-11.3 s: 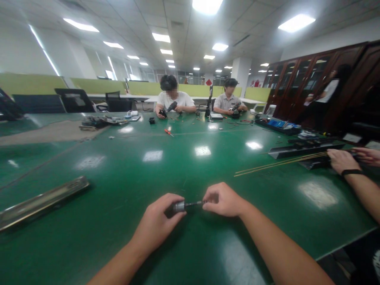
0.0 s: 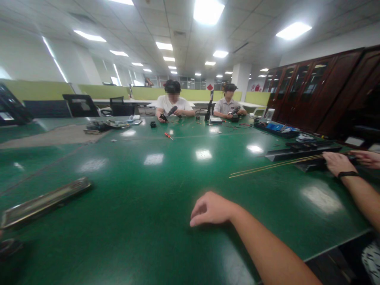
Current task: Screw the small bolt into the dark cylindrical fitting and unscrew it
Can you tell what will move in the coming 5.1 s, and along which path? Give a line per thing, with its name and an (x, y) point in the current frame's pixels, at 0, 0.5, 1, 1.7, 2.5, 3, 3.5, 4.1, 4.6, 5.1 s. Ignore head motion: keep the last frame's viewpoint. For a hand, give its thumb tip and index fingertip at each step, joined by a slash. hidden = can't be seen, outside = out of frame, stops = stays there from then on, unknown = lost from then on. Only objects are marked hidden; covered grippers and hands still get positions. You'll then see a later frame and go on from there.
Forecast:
dark cylindrical fitting: (9, 248) (76, 217) (113, 201) (184, 220) (181, 223) (180, 219) (179, 218) (178, 216) (177, 214) (176, 213)
small metal bolt: hidden hidden (109, 192) (149, 205) (193, 220) (196, 216) (196, 215) (195, 214) (196, 211) (196, 209)
right hand: (190, 229)/(190, 223) (189, 229)/(191, 223) (191, 220)/(190, 212) (191, 224)/(192, 215) (192, 227)/(191, 227) (194, 223)/(194, 222) (195, 223)/(195, 221) (195, 220)/(196, 220) (194, 218)/(196, 220) (196, 216)/(197, 217)

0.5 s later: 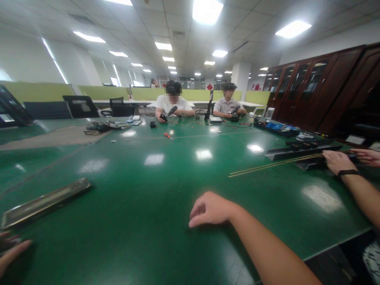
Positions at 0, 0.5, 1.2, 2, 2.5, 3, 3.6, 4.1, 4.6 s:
dark cylindrical fitting: (74, 218) (112, 201) (183, 220) (180, 223) (179, 219) (178, 218) (177, 216) (176, 214) (175, 212)
small metal bolt: hidden (107, 192) (148, 206) (192, 220) (195, 216) (195, 215) (195, 214) (195, 211) (195, 209)
right hand: (188, 229)/(190, 222) (190, 220)/(189, 212) (190, 224)/(191, 215) (191, 226)/(191, 227) (193, 223)/(193, 222) (194, 222)/(194, 221) (195, 220)/(195, 220) (193, 218)/(195, 220) (195, 215)/(196, 217)

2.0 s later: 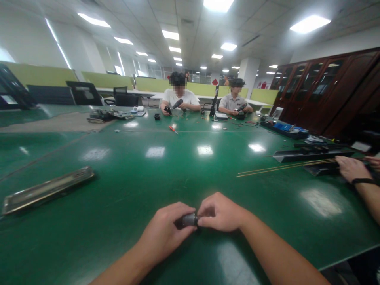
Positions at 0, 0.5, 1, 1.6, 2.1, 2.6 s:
dark cylindrical fitting: (187, 220) (186, 216) (185, 214) (184, 213) (183, 210) (182, 209)
small metal bolt: (199, 218) (203, 214) (203, 213) (202, 211) (203, 209) (203, 207)
left hand: (194, 225)/(197, 219) (192, 222)/(194, 214) (191, 219)/(194, 211) (190, 217)/(193, 209) (188, 215)/(190, 206) (187, 214)/(188, 204)
right hand: (198, 225)/(197, 224) (200, 221)/(200, 220) (201, 220)/(201, 219) (202, 218)/(202, 218) (201, 216)/(202, 217) (202, 213)/(203, 215)

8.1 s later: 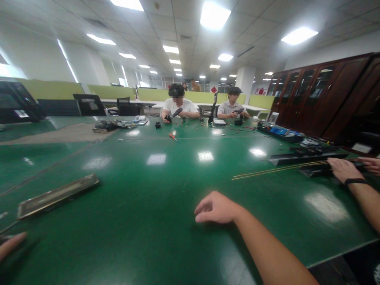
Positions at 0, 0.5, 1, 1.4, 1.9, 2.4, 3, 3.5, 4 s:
dark cylindrical fitting: hidden hidden (113, 182) (184, 214) (172, 209) (180, 210) (181, 212) (180, 212) (178, 210)
small metal bolt: hidden hidden (107, 170) (197, 208) (192, 205) (198, 212) stops
right hand: (195, 224)/(193, 216) (195, 226)/(193, 216) (199, 214)/(193, 196) (208, 193)/(200, 182) (196, 185)/(188, 191) (192, 222)/(192, 214) (191, 219)/(192, 220) (191, 219)/(192, 219) (193, 219)/(195, 217)

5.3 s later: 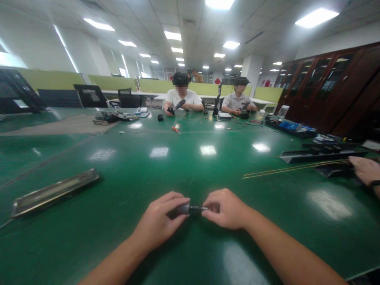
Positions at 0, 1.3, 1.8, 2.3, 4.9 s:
dark cylindrical fitting: (183, 209) hidden hidden (41, 226) (113, 197)
small metal bolt: (204, 209) hidden hidden hidden (106, 187)
right hand: (204, 214)/(203, 213) (207, 212)/(206, 210) (208, 213)/(206, 211) (210, 234)/(201, 224) (213, 231)/(201, 216)

